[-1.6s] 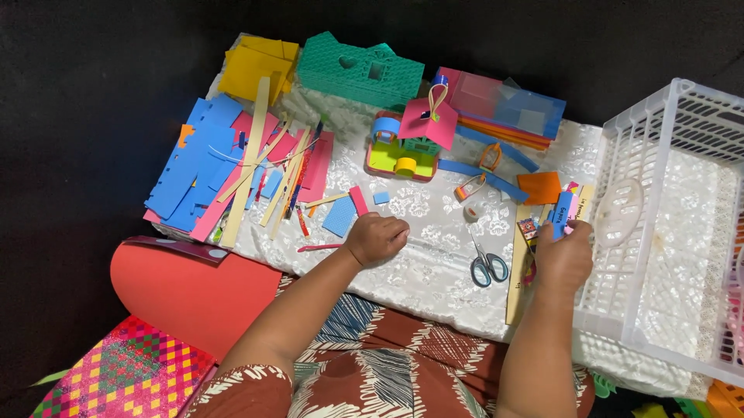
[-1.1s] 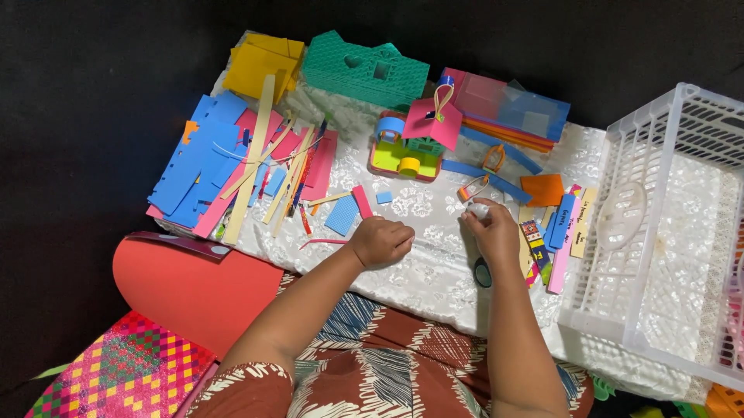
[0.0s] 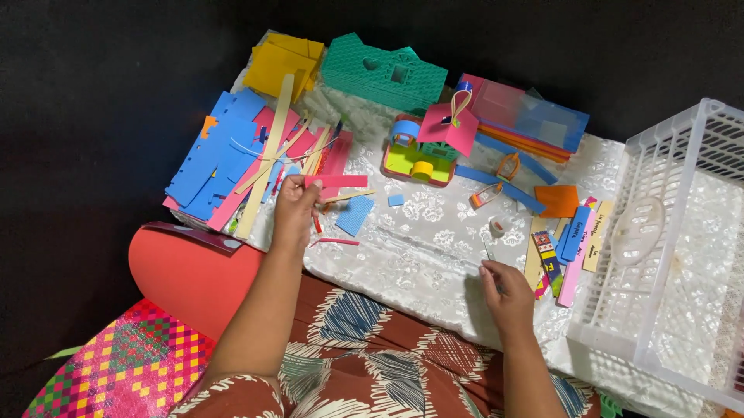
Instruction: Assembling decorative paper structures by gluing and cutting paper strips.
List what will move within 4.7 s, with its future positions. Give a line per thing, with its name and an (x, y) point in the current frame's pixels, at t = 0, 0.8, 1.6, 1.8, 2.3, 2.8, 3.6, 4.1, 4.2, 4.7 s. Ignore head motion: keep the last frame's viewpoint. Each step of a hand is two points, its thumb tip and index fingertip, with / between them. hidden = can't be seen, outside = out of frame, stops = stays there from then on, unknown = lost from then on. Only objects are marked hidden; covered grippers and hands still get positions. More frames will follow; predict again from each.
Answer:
short pink strip: (336, 181) (380, 218) (412, 280) (404, 277) (391, 271) (269, 180) (268, 171) (267, 164) stops
small light blue foam strip: (292, 172) (292, 172) (292, 172) (292, 172) (292, 172) (292, 172) (289, 172) (258, 150) (248, 144) (353, 195)
left hand: (321, 184)/(312, 181) (356, 230)/(356, 237) (394, 279)/(386, 287) (397, 278)/(396, 265) (397, 276)/(395, 268) (271, 182)/(268, 159) (294, 187)/(284, 184) (269, 163)/(260, 163) (257, 156)/(253, 159) (352, 197)/(345, 175)
right hand: (482, 271)/(483, 263) (441, 269)/(442, 263) (431, 281)/(423, 263) (419, 283)/(417, 273) (403, 285)/(408, 281) (447, 276)/(450, 274) stops

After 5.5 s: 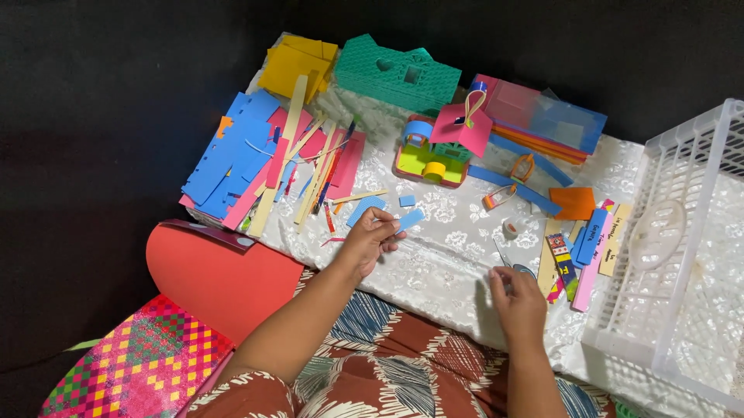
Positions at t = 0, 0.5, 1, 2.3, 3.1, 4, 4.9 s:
small light blue foam strip: (409, 219) (418, 241) (426, 243) (446, 256) (450, 258) (454, 260) (458, 261)
scissors with dark handles: (513, 268) (508, 272) (507, 285) (455, 296) (458, 296) stops
left hand: (398, 224)/(390, 217) (410, 242)/(409, 239) (417, 253)/(421, 237) (441, 269)/(443, 245) (443, 271)/(445, 247) (445, 274)/(449, 253) (449, 273)/(451, 252)
right hand: (491, 276)/(497, 271) (506, 289)/(520, 265) (502, 300)/(509, 278) (446, 299)/(446, 281) stops

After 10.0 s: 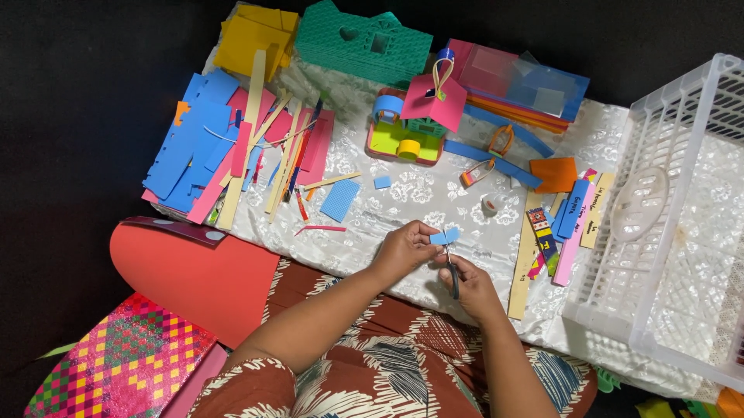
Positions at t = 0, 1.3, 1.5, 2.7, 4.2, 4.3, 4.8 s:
small light blue foam strip: (442, 237) (437, 240) (430, 234) (403, 234) stops
scissors with dark handles: (452, 272) (453, 270) (456, 265) (475, 253) (507, 264) stops
left hand: (436, 251)/(435, 234) (436, 253)/(435, 234) (430, 247)/(429, 227) (400, 238)/(407, 221) (408, 237)/(410, 228) (409, 237)/(410, 227) (408, 236)/(410, 221)
right hand: (439, 271)/(438, 258) (440, 271)/(437, 259) (444, 265)/(441, 251) (470, 251)/(467, 233) (462, 189)/(469, 183) (461, 190)/(466, 184) (463, 190)/(467, 178)

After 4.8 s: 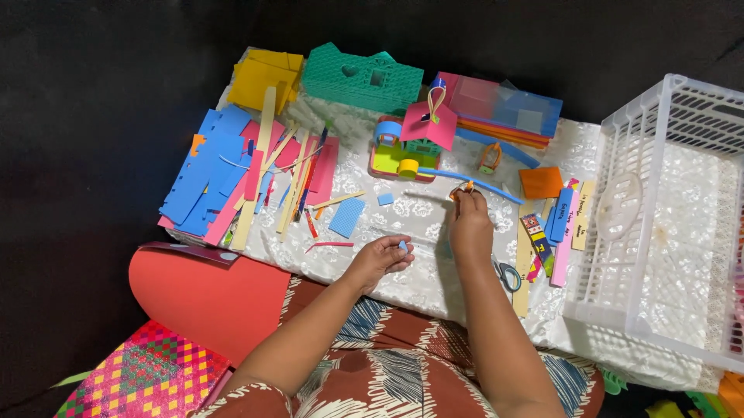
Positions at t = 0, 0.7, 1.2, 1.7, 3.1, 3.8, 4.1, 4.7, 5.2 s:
blue strip with cream-looped swing: (471, 183) (447, 227) (446, 226) (443, 221) (442, 220) (432, 218) stops
right hand: (456, 206)/(459, 194) (422, 250)/(426, 239) (423, 246)/(424, 238) (424, 243)/(425, 240) (426, 244)/(428, 242) (422, 255)/(416, 242) stops

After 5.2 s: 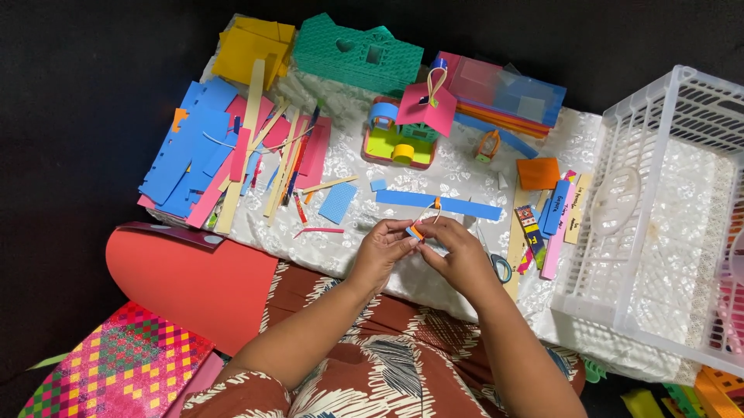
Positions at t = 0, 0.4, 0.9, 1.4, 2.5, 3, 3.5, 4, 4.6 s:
blue strip with cream-looped swing: (437, 203) (441, 203) (453, 206) (583, 149) (492, 161) stops
blue strip with orange-looped swing: (496, 131) (496, 131) (496, 131) (496, 131) (584, 155) (475, 203) (464, 208) (468, 213) (466, 217)
left hand: (418, 239)/(411, 222) (416, 232)/(409, 216) (464, 244)/(470, 227) (492, 223)/(495, 212) (408, 226)/(416, 211) (415, 230)/(418, 218) (415, 228)/(418, 218) (421, 235)/(419, 217) (420, 234)/(416, 218)
right hand: (419, 249)/(417, 229) (424, 246)/(419, 226) (431, 246)/(427, 224) (534, 170)/(544, 155) (530, 227)/(542, 213) (443, 243)/(443, 225) (432, 241)/(431, 227) (431, 236)/(430, 228) (432, 236)/(429, 232)

